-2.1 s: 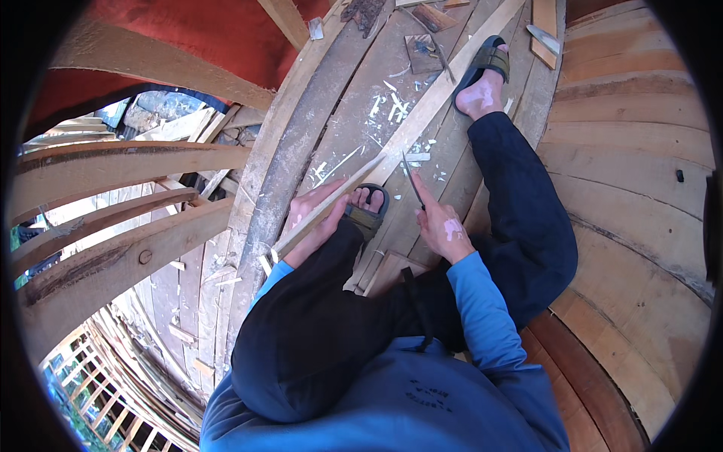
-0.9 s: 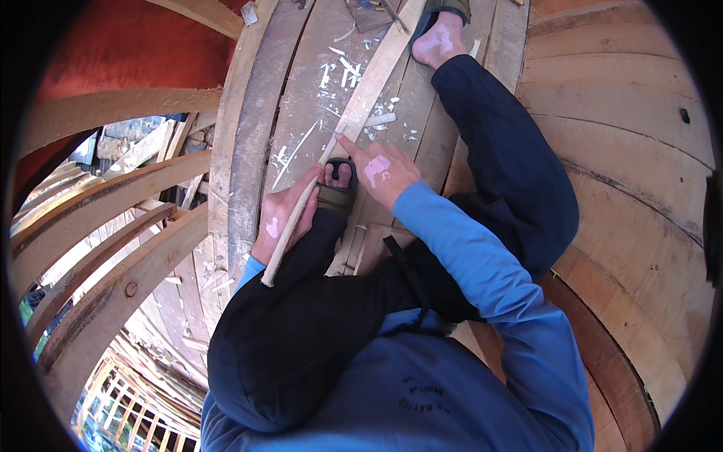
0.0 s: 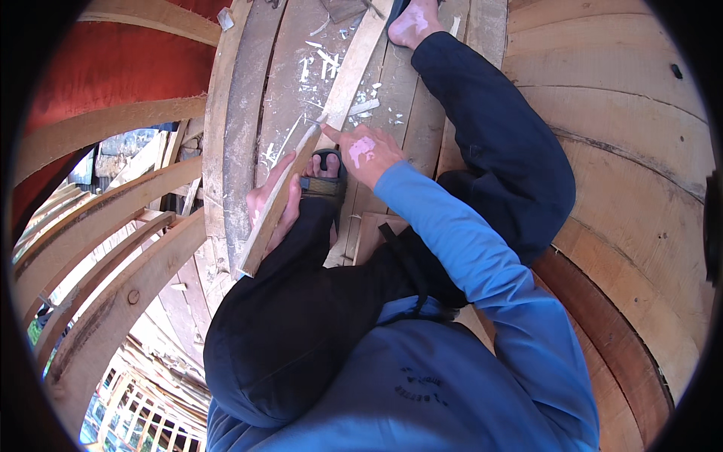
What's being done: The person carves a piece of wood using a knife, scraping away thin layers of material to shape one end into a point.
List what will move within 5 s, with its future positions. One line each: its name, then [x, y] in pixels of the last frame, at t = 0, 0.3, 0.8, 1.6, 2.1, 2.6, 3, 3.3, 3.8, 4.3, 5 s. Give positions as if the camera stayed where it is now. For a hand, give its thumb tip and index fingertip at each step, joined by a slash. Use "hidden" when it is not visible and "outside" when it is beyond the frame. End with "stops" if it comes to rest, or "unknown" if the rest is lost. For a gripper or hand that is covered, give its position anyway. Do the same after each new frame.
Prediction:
flat wooden stick with a pointed end: [280, 194] [287, 186] [273, 192] [288, 201] [294, 206] [292, 215] [293, 216] [292, 216] [279, 207] [282, 209] [222, 57]
knife with a dark handle: [329, 130] [341, 125] [321, 134] [321, 135] [326, 128] [319, 130] [318, 135] [319, 135] [313, 131] [316, 130] [372, 55]
left hand: [336, 172]/[329, 156] [338, 165]/[332, 147] [323, 176]/[311, 161] [327, 171]/[330, 157] [329, 168]/[337, 155] [294, 195]/[292, 179] [297, 193]/[294, 177] [295, 194]/[292, 178] [298, 189]/[295, 174] [304, 189]/[301, 174] [249, 85]/[255, 60]
right hand: [343, 154]/[331, 129] [357, 138]/[338, 122] [340, 147]/[322, 131] [343, 153]/[324, 136] [344, 148]/[333, 130] [336, 154]/[329, 134] [342, 149]/[328, 134] [344, 149]/[328, 137] [342, 153]/[320, 134] [344, 156]/[325, 140] [376, 80]/[366, 42]

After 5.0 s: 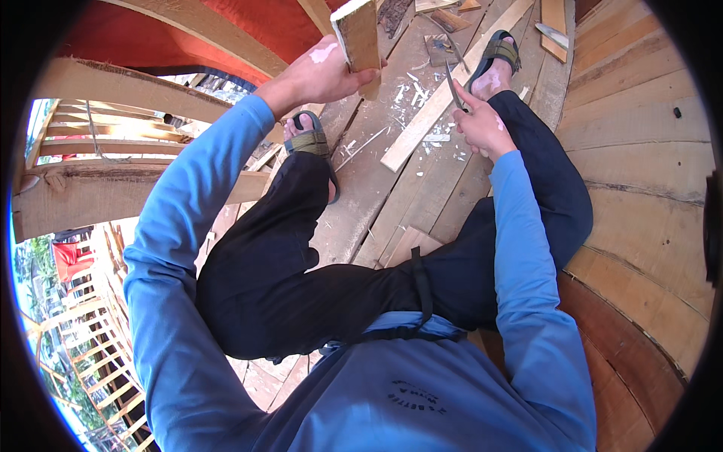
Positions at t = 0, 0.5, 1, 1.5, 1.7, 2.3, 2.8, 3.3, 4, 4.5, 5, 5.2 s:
flat wooden stick with a pointed end: [361, 47] [379, 96] [373, 152] [380, 175] [381, 175] [383, 170] [377, 175] [381, 185] [405, 188] [409, 185] [406, 189] [400, 190]
knife with a dark handle: [455, 93] [454, 137] [440, 147] [427, 147] [424, 144] [427, 145] [416, 141] [406, 142] [427, 150] [424, 150] [427, 152] [425, 156]
left hand: [372, 73]/[380, 61] [399, 108]/[402, 95] [393, 145]/[394, 131] [396, 165]/[395, 146] [397, 165]/[395, 148] [398, 163]/[397, 144] [389, 170]/[390, 148] [389, 179]/[393, 151] [401, 186]/[405, 156] [404, 183]/[407, 155] [401, 185]/[405, 155] [398, 186]/[401, 155]
right hand: [454, 111]/[453, 83] [452, 151]/[451, 125] [440, 157]/[434, 129] [439, 167]/[422, 143] [437, 165]/[420, 141] [439, 163]/[421, 139] [441, 165]/[421, 140] [436, 160]/[416, 143] [443, 167]/[421, 141] [443, 165]/[418, 137] [440, 169]/[418, 141] [442, 172]/[419, 141]

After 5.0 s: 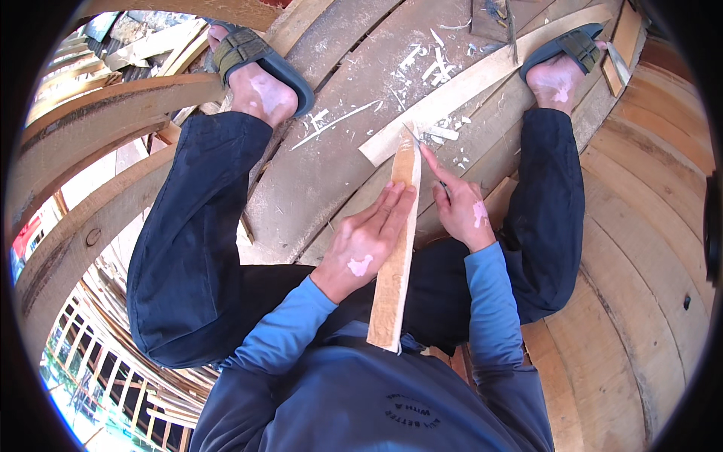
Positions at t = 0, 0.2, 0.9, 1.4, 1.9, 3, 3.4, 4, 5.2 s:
flat wooden stick with a pointed end: [398, 240] [389, 240] [383, 236] [384, 238] [387, 239] [374, 242] [364, 240] [349, 233] [354, 233]
knife with a dark handle: [430, 164] [428, 173] [428, 153] [428, 155] [428, 142] [423, 157] [417, 146] [419, 150] [420, 144]
left hand: [391, 227]/[407, 187] [387, 226]/[402, 185] [386, 225]/[412, 194] [384, 226]/[407, 193] [386, 222]/[408, 190] [380, 224]/[400, 190] [372, 217]/[394, 184] [364, 199]/[388, 177] [364, 218]/[395, 180]
right hand: [440, 188]/[425, 146] [442, 197]/[427, 155] [447, 184]/[425, 145] [454, 188]/[427, 145] [455, 175]/[424, 137] [435, 171]/[409, 131] stops

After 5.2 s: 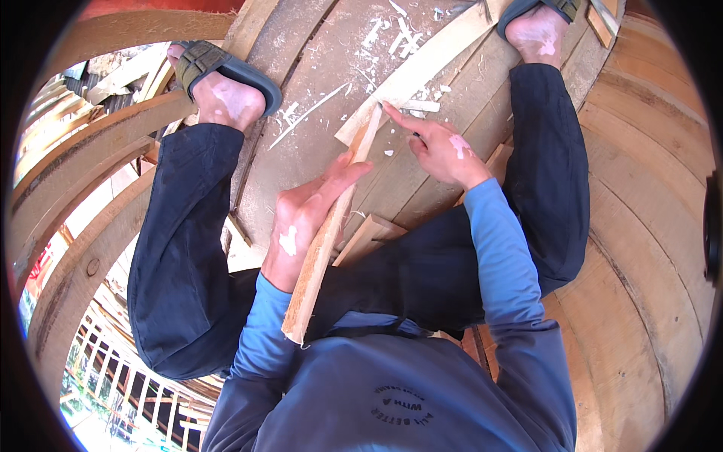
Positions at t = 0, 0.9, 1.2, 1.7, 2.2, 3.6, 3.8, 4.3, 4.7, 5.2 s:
flat wooden stick with a pointed end: [330, 224] [263, 152] [259, 67] outside [266, 135] [290, 191] [287, 196] [303, 207] [305, 198] [336, 225]
knife with a dark handle: [399, 118] [445, 91] [440, 112] [427, 109] [388, 134] [382, 147] [385, 149] [383, 148] [379, 139] [383, 145]
left hand: [340, 206]/[365, 160] [291, 136]/[289, 111] [301, 65]/[281, 55] [362, 0]/outside [267, 107]/[278, 122] [289, 162]/[297, 185] [305, 173]/[309, 196] [325, 186]/[323, 202] [331, 177]/[328, 197] [378, 197]/[361, 213]
right hand: [418, 141]/[387, 105] [442, 122]/[446, 78] [441, 127]/[445, 122] [432, 136]/[428, 141] [393, 150]/[389, 170] [392, 172]/[394, 191] [391, 169]/[398, 196] [394, 183]/[392, 185] [386, 179]/[384, 176] [390, 176]/[390, 186]

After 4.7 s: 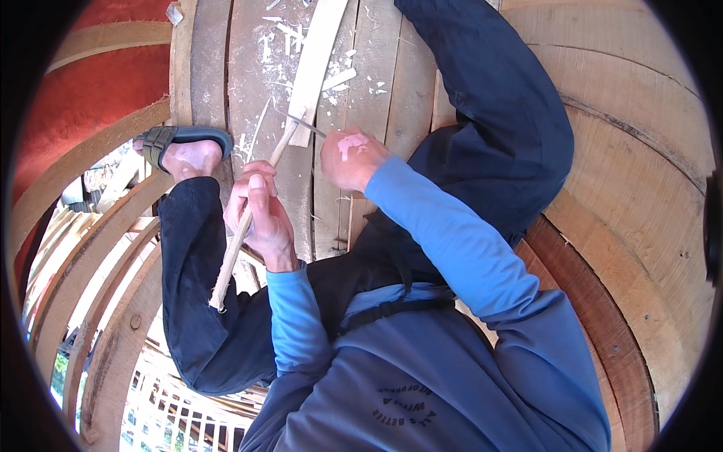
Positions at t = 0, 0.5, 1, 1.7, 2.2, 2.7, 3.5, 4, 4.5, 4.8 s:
flat wooden stick with a pointed end: [251, 205] [279, 214] [308, 209] [316, 204] [318, 203] [319, 204] [322, 200] [312, 205] [301, 204] [319, 200]
knife with a dark handle: [316, 131] [325, 134] [334, 139] [348, 140] [343, 136] [348, 133] [353, 136] [344, 134] [335, 123] [354, 141]
left hand: [262, 180]/[271, 196] [303, 176]/[300, 196] [338, 177]/[332, 192] [346, 179]/[335, 197] [348, 178]/[335, 195] [349, 183]/[334, 197] [351, 186]/[336, 198] [339, 182]/[325, 195] [331, 183]/[316, 198] [348, 187]/[331, 199]
right hand: [338, 161]/[341, 160] [343, 157]/[353, 165] [343, 163]/[359, 172] [358, 149]/[378, 163] [352, 146]/[370, 160] [355, 143]/[377, 158] [363, 147]/[381, 162] [351, 145]/[374, 162] [343, 131]/[362, 152] [362, 152]/[381, 166]

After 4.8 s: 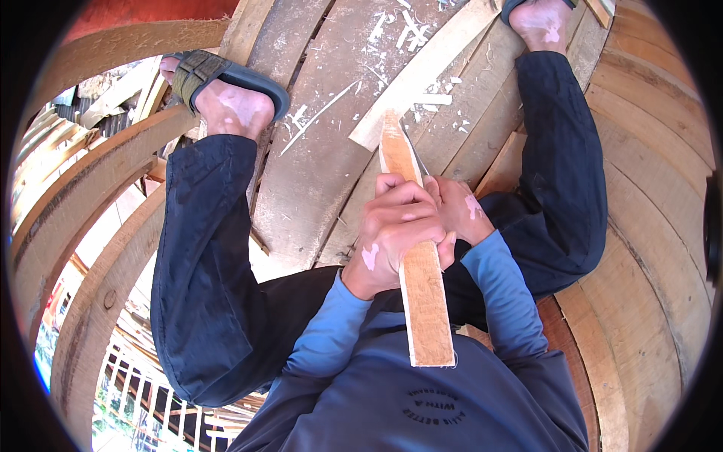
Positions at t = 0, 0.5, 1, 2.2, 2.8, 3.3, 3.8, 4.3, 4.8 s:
flat wooden stick with a pointed end: [416, 234] [417, 232] [399, 236] [403, 236] [399, 232] [393, 235] [373, 221] [315, 176] [266, 83]
knife with a dark handle: [419, 162] [414, 145] [414, 159] [415, 153] [412, 151] [413, 155] [390, 132] [385, 113] [426, 112]
left hand: [452, 234]/[433, 240] [456, 235]/[436, 241] [441, 224]/[422, 233] [447, 225]/[426, 232] [440, 228]/[420, 237] [434, 220]/[415, 230] [417, 213]/[389, 221] [329, 168]/[310, 191] [202, 21]/[230, 50]
right hand: [426, 178]/[433, 194] [421, 165]/[430, 187] [420, 175]/[426, 200] [422, 170]/[433, 194] [418, 165]/[427, 188] [417, 169]/[428, 193] [397, 165]/[396, 172] [392, 130]/[393, 144] [423, 120]/[419, 146]

